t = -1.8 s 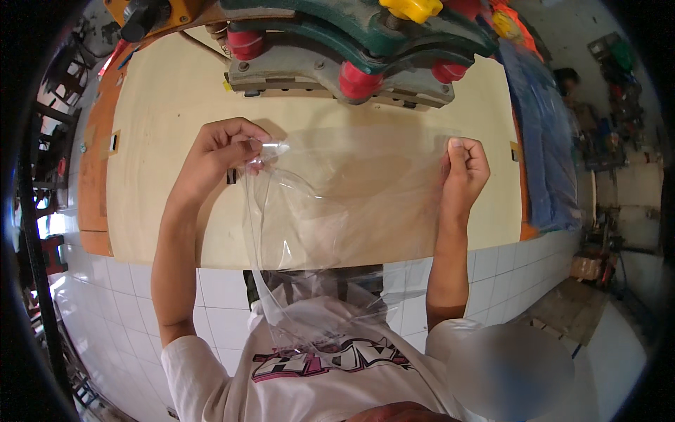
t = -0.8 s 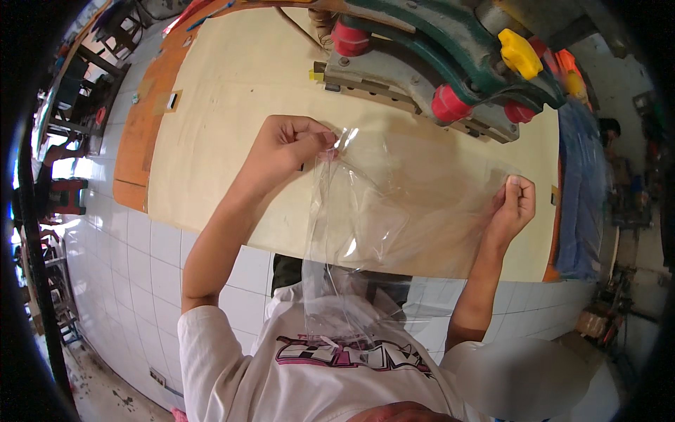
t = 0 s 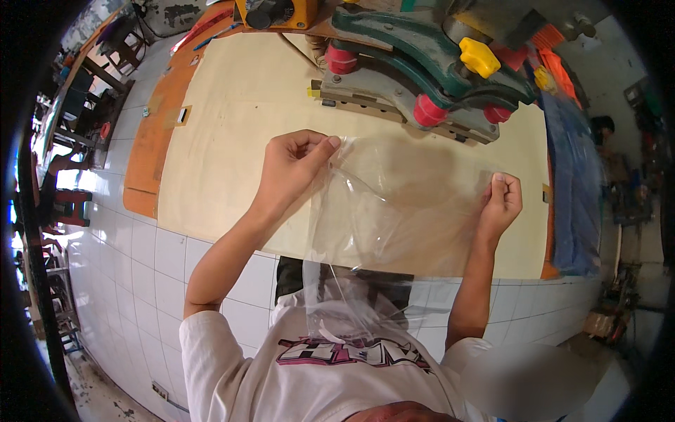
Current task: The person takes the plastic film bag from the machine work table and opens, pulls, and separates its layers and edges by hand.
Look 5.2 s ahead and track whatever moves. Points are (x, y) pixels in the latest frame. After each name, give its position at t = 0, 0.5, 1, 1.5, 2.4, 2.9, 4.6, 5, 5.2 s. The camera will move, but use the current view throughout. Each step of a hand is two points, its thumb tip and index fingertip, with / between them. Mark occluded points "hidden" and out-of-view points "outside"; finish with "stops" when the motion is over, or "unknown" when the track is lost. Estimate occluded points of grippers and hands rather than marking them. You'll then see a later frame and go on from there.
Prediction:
clear plastic film bag: (392, 232) (386, 233) (370, 212) stops
left hand: (332, 142)/(333, 151) (322, 140)/(326, 146) (304, 119)/(311, 123) (310, 115)/(307, 119) (309, 114)/(303, 117) (306, 112)/(308, 117) (298, 130)/(312, 118) (297, 134)/(309, 118) (300, 127)/(313, 116)
right hand: (499, 173)/(494, 179) (489, 169)/(485, 176) (461, 150)/(463, 157) (459, 149)/(461, 154) (459, 149)/(460, 147) (460, 153)/(457, 147) (466, 160)/(462, 150) stops

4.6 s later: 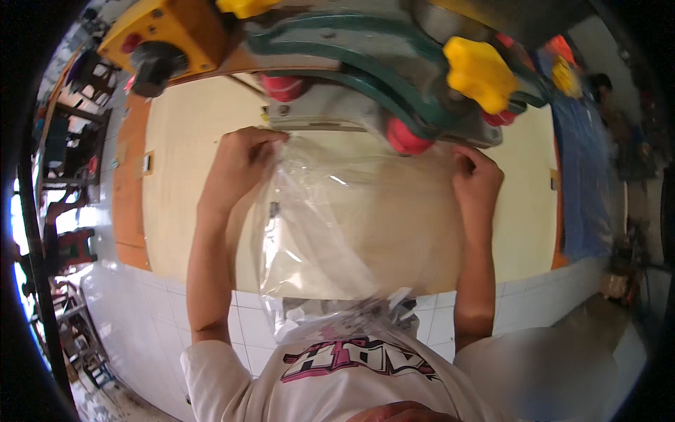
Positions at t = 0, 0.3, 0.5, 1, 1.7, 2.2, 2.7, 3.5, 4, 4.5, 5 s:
left hand: (268, 156)/(282, 139) (269, 159)/(279, 138) (271, 151)/(283, 137) (269, 145)/(284, 136) (267, 138)/(281, 131) (270, 144)/(277, 133) (273, 144)/(279, 133) (268, 148)/(276, 135) (271, 142)/(276, 132) (263, 143)/(272, 131) (259, 146)/(273, 134)

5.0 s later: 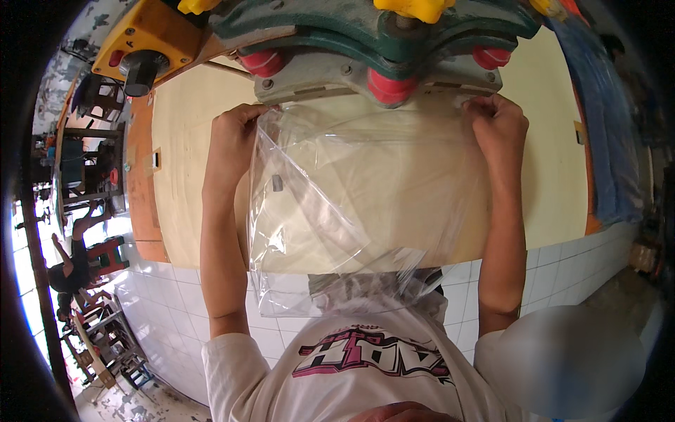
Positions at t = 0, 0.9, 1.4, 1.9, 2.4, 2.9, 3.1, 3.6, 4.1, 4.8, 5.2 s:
left hand: (256, 125)/(269, 110) (256, 120)/(266, 108) (259, 113)/(265, 104) (253, 103)/(260, 100) (227, 89)/(232, 88) (219, 89)/(226, 89) (206, 94)/(216, 91) (197, 98)/(207, 92) (225, 183)/(226, 174) (226, 204)/(227, 197) (225, 204)/(227, 197)
right hand: (473, 105)/(477, 105) (472, 104)/(477, 104) (471, 103)/(477, 103) (482, 92)/(486, 102) (517, 84)/(511, 94) (523, 91)/(519, 104) (544, 99)/(533, 103) (551, 111)/(549, 101) (522, 170)/(528, 157) (536, 191)/(534, 186) (538, 191)/(535, 186)

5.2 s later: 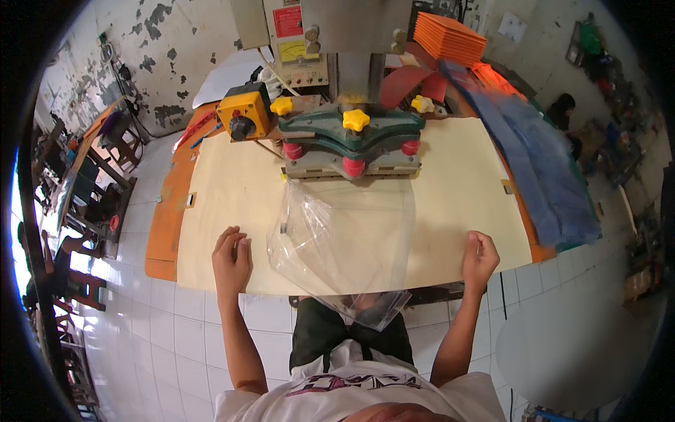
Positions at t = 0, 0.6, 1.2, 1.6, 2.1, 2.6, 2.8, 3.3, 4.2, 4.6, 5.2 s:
clear plastic film bag: (344, 243) (344, 243) (344, 243) (344, 243) (344, 243) (344, 243) (344, 243) (348, 242) (348, 241) (352, 243) (397, 293)
left hand: (243, 240)/(244, 238) (243, 242)/(244, 238) (244, 242)/(244, 238) (244, 241)/(244, 239) (243, 241)/(244, 238) (244, 237)/(244, 234) (252, 207)/(254, 204) (283, 170)/(283, 180) (288, 181)/(289, 187) (285, 187)/(286, 192) (323, 292)/(323, 272)
right hand: (473, 235)/(472, 234) (473, 234)/(471, 236) (474, 235)/(472, 235) (474, 235)/(472, 235) (475, 235)/(472, 235) (464, 227)/(465, 225) (431, 211)/(436, 202) (410, 190)/(421, 189) (407, 187)/(401, 194) (404, 184)/(399, 189) (445, 220)/(440, 227)

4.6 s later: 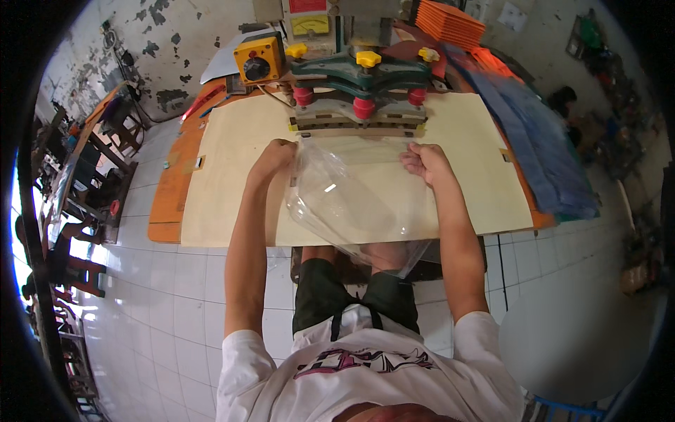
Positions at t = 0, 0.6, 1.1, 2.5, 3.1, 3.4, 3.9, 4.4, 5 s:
clear plastic film bag: (361, 198) (408, 241) (412, 270) (427, 245) (430, 244) (429, 244) (429, 248) (433, 251) (424, 256)
left hand: (295, 144)/(295, 151) (332, 238)/(332, 217) (395, 242)/(390, 230) (379, 249)/(382, 247) (363, 258)/(364, 253) (360, 254)/(362, 247) (363, 258)/(364, 259) (367, 270)/(365, 268) (391, 262)/(389, 256)
right hand: (412, 143)/(407, 149) (453, 173)/(448, 181) (420, 218)/(421, 222) (471, 179)/(466, 185) (484, 177)/(478, 183) (485, 176)/(478, 181) (481, 177)/(476, 181) (471, 181)/(466, 187) (434, 205)/(434, 212)

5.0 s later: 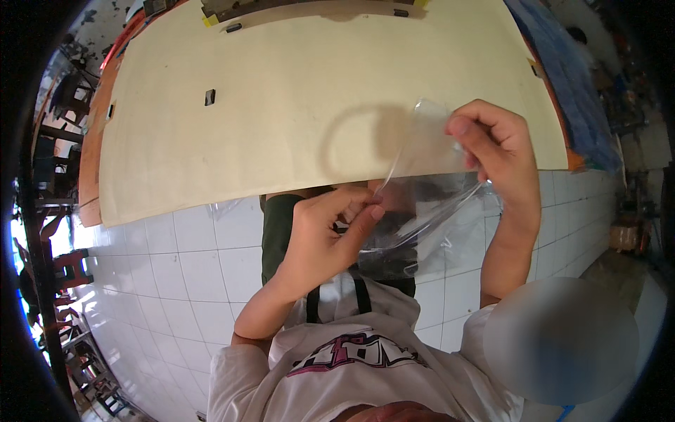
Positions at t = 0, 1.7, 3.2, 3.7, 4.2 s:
clear plastic film bag: (427, 198) (437, 219) (505, 241) (496, 222) (456, 256)
left hand: (375, 212)/(371, 202) (374, 223)/(370, 228) (516, 248)/(522, 245) (499, 255)/(512, 253) (442, 326)/(451, 324)
right hand: (452, 122)/(450, 133) (484, 191)/(494, 163) (544, 254)/(557, 247) (558, 271)/(530, 252) (425, 231)/(425, 193)

